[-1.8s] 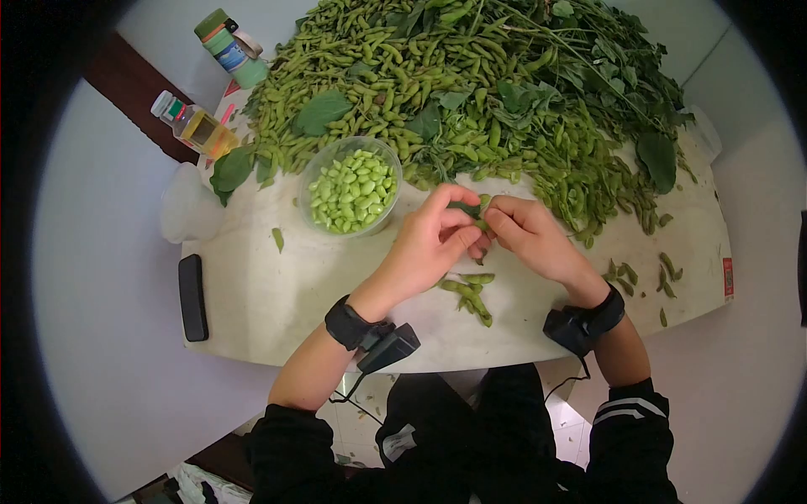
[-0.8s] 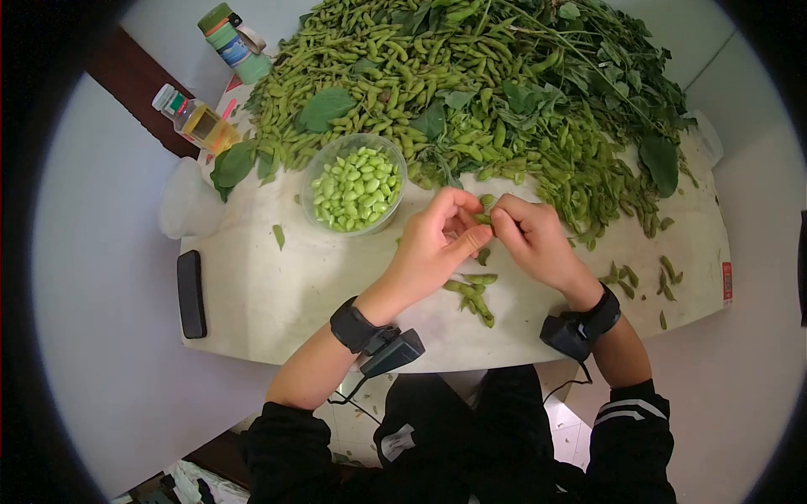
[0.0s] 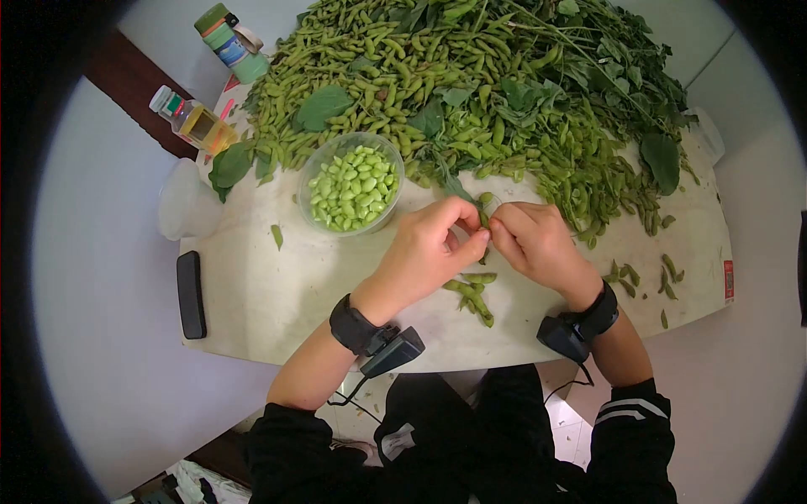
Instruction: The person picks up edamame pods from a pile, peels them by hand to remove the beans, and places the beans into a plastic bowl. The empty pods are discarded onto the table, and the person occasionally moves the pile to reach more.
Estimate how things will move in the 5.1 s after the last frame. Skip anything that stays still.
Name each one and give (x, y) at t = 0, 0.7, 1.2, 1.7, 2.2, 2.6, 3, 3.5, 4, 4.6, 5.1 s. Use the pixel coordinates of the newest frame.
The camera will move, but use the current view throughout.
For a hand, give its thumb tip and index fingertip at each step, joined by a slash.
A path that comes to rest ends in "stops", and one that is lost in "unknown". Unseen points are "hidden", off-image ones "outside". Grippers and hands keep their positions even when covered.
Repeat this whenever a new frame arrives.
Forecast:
green edamame pod: (484, 219) (475, 229) (488, 225) (484, 226) (500, 212) (494, 218) (481, 221) (480, 218) hidden hidden hidden
left hand: (484, 238)/(471, 223) (473, 237)/(470, 216) (486, 228)/(472, 234) (476, 227)/(469, 229) (473, 215)/(474, 217) (487, 234)/(484, 239) (475, 234)/(471, 246) (479, 234)/(473, 249) (479, 227)/(479, 237) (463, 213)/(464, 215) (462, 217)/(461, 216)
right hand: (492, 231)/(505, 229) (479, 241)/(490, 236) (489, 229)/(499, 236) (489, 226)/(503, 231) (515, 198)/(515, 228) (503, 203)/(507, 223) (488, 227)/(500, 223) (482, 227)/(489, 233) (522, 195)/(513, 204) (604, 150)/(600, 144) (476, 266)/(463, 250)

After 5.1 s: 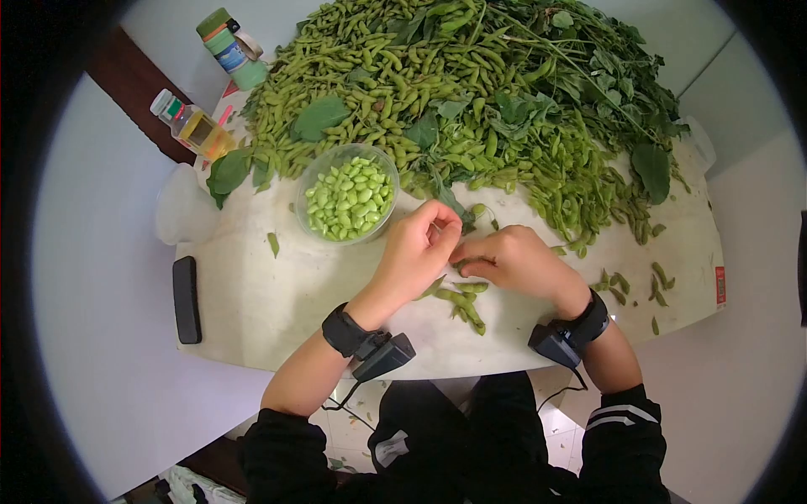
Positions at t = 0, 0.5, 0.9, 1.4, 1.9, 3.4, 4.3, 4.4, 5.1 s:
green edamame pod: (472, 287) (472, 287) (472, 287) (472, 287) (472, 287) (482, 249) (477, 245) (477, 245) (477, 229)
small plump edamame pod: (458, 263) (470, 241) (480, 223) (481, 230) (517, 212) stops
left hand: (455, 228)/(454, 227) (454, 230)/(454, 229) (477, 233)/(473, 226) (472, 233)/(469, 228) (454, 219)/(457, 221) (477, 238)/(489, 259) (471, 253)/(467, 251) (470, 252)/(465, 248) (475, 236)/(468, 220)
right hand: (468, 276)/(456, 260) (498, 244)/(503, 232) (488, 224)/(491, 222) (483, 238)/(487, 240) (493, 252)/(491, 231) (486, 239)/(494, 239) (480, 243)/(489, 242) (479, 242)/(491, 242) (484, 229)/(488, 232)

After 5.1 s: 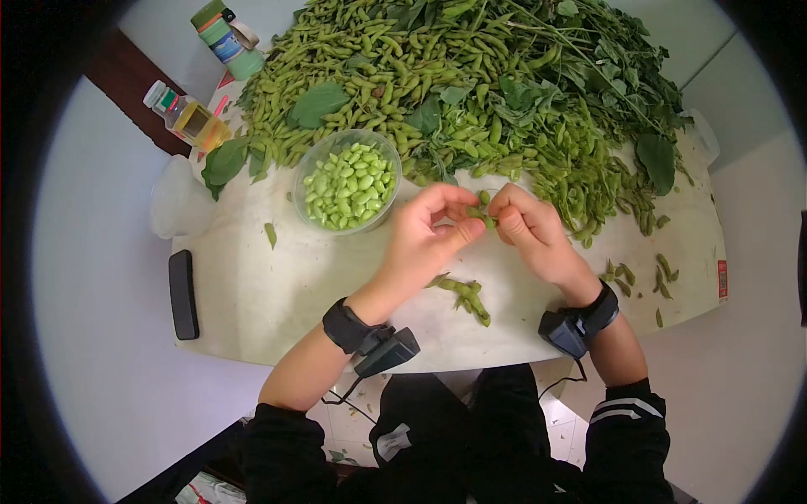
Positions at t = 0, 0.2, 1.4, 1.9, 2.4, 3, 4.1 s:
left hand: (482, 224)/(474, 208) (480, 218)/(471, 200) (478, 220)/(474, 212) (470, 225)/(471, 212) (475, 219)/(473, 219) (476, 229)/(481, 226) (471, 226)/(470, 228)
right hand: (491, 218)/(494, 220) (480, 234)/(488, 225) (494, 233)/(495, 237) (492, 239)/(493, 234) (492, 227)/(502, 225) (494, 232)/(499, 233) (489, 211)/(492, 223)

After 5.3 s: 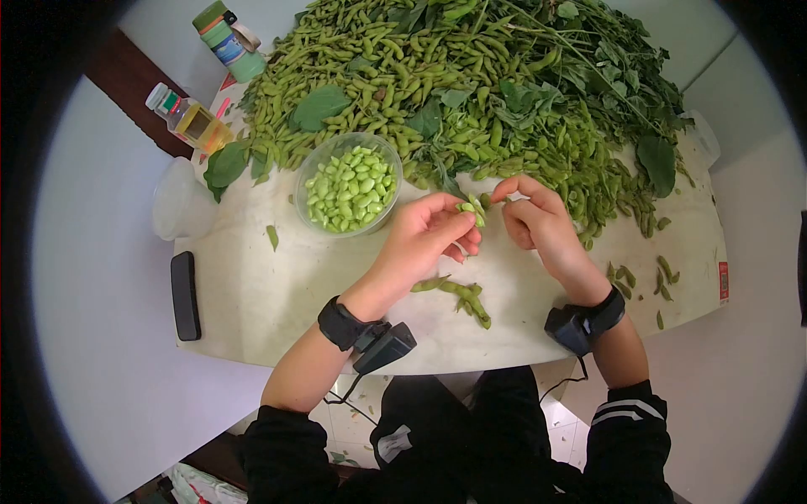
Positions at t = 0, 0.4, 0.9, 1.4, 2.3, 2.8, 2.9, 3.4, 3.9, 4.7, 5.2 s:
green edamame pod: (473, 210) (478, 219) (480, 217) (476, 214) (470, 212) (459, 201) (459, 201) (462, 204) (463, 206) (473, 215) (483, 221)
left hand: (469, 217)/(473, 218) (478, 228)/(476, 232) (476, 228)/(475, 232) (473, 225)/(468, 229) (468, 218)/(467, 218) (459, 207)/(454, 209) (460, 209)/(454, 211) (465, 211)/(457, 213) (463, 206)/(461, 208) (475, 225)/(473, 222) (484, 232)/(486, 227)
right hand: (508, 198)/(497, 209) (485, 211)/(486, 237) (487, 223)/(489, 241) (482, 225)/(484, 241) (494, 212)/(504, 239) (493, 240)/(497, 231) (485, 247)/(483, 235) (475, 247)/(480, 235) (513, 194)/(529, 219) (484, 223)/(491, 236) (486, 226)/(498, 230)

